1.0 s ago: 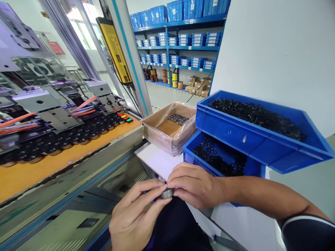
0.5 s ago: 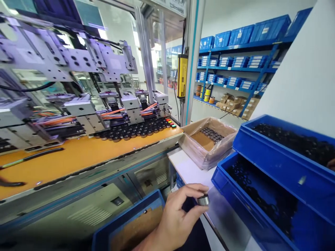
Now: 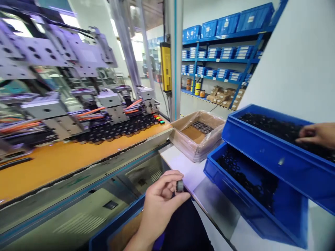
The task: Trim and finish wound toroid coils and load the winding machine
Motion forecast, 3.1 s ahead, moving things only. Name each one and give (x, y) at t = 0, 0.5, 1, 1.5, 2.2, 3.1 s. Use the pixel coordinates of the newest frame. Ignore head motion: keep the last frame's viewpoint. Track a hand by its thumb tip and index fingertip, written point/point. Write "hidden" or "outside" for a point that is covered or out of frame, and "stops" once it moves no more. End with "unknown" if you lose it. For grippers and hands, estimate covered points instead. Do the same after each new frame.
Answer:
silver metal ring core: (179, 186) (193, 190) (201, 195) (203, 197) (207, 200) (209, 196)
black plastic insulator cap: hidden (217, 176) (208, 195) (209, 197) (207, 196) (209, 192)
left hand: (189, 193)/(183, 181) (199, 197)/(196, 180) (209, 200)/(200, 184) (208, 206)/(202, 186) (203, 202)/(206, 194) (204, 198)/(209, 190)

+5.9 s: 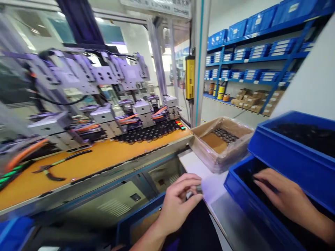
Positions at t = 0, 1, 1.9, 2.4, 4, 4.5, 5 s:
silver metal ring core: (198, 189) (213, 225) (211, 228) (212, 228) (195, 209) (205, 228) (210, 225)
left hand: (203, 195)/(203, 186) (216, 235)/(215, 213) (222, 241)/(211, 214) (219, 239)/(213, 213) (203, 221)/(200, 205) (212, 240)/(212, 220) (219, 237)/(211, 212)
right hand: (255, 183)/(252, 180) (219, 234)/(220, 235) (218, 240)/(217, 224) (217, 241)/(217, 222) outside (222, 230)/(215, 222) (223, 232)/(218, 222)

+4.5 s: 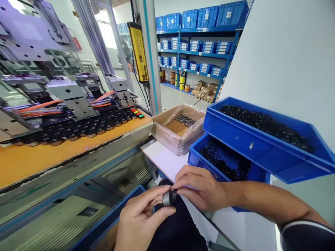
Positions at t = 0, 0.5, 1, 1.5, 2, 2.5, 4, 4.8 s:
silver metal ring core: (166, 199) (170, 195) (172, 196) (176, 202) (176, 195) (162, 178) hidden hidden
left hand: (174, 206)/(171, 188) (179, 200)/(172, 184) (184, 203)/(174, 186) (175, 202)/(177, 195) (174, 201)/(173, 180) (156, 181)/(158, 174) (196, 128)/(193, 127) (161, 172)/(161, 162)
right hand: (179, 192)/(174, 189) (181, 194)/(176, 189) (177, 207)/(177, 189) (183, 201)/(178, 197) (183, 196)/(179, 190) (182, 186)/(180, 171) unknown

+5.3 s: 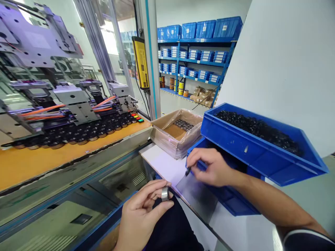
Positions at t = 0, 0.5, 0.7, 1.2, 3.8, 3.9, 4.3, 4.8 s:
silver metal ring core: (165, 194) (171, 191) (172, 194) (172, 195) (151, 189) (156, 187) (164, 203) (151, 234)
black plastic insulator cap: (188, 171) (178, 189) (178, 192) (176, 197) hidden hidden hidden hidden
black plastic insulator cap: hidden hidden hidden hidden hidden (222, 138) (169, 201) (156, 235)
left hand: (172, 200)/(167, 183) (180, 197)/(172, 181) (180, 198)/(171, 183) (179, 205)/(174, 185) (159, 195)/(154, 180) (165, 195)/(159, 179) (173, 210)/(167, 189) (165, 239)/(157, 214)
right hand: (193, 169)/(191, 168) (181, 190)/(178, 184) (180, 193)/(178, 189) (184, 197)/(177, 191) unknown

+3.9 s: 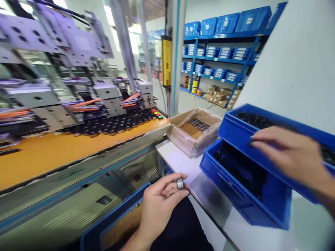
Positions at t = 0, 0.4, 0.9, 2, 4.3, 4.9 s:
silver metal ring core: (180, 183) (188, 200) (182, 228) hidden hidden hidden
black plastic insulator cap: (252, 142) (196, 200) (189, 231) hidden hidden hidden
left hand: (188, 192)/(183, 176) (197, 209)/(191, 187) (193, 236)/(187, 210) unknown
right hand: (253, 142)/(252, 142) (200, 198)/(194, 196) (198, 242)/(191, 229) unknown

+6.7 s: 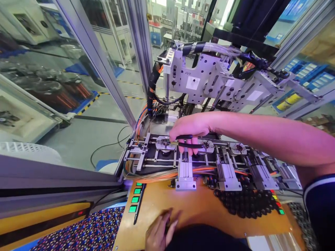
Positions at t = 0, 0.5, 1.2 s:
black and green wire cutters: (183, 142) (182, 141) (227, 139)
right hand: (171, 143)/(173, 148) (170, 142)/(171, 145) (211, 140)/(218, 146)

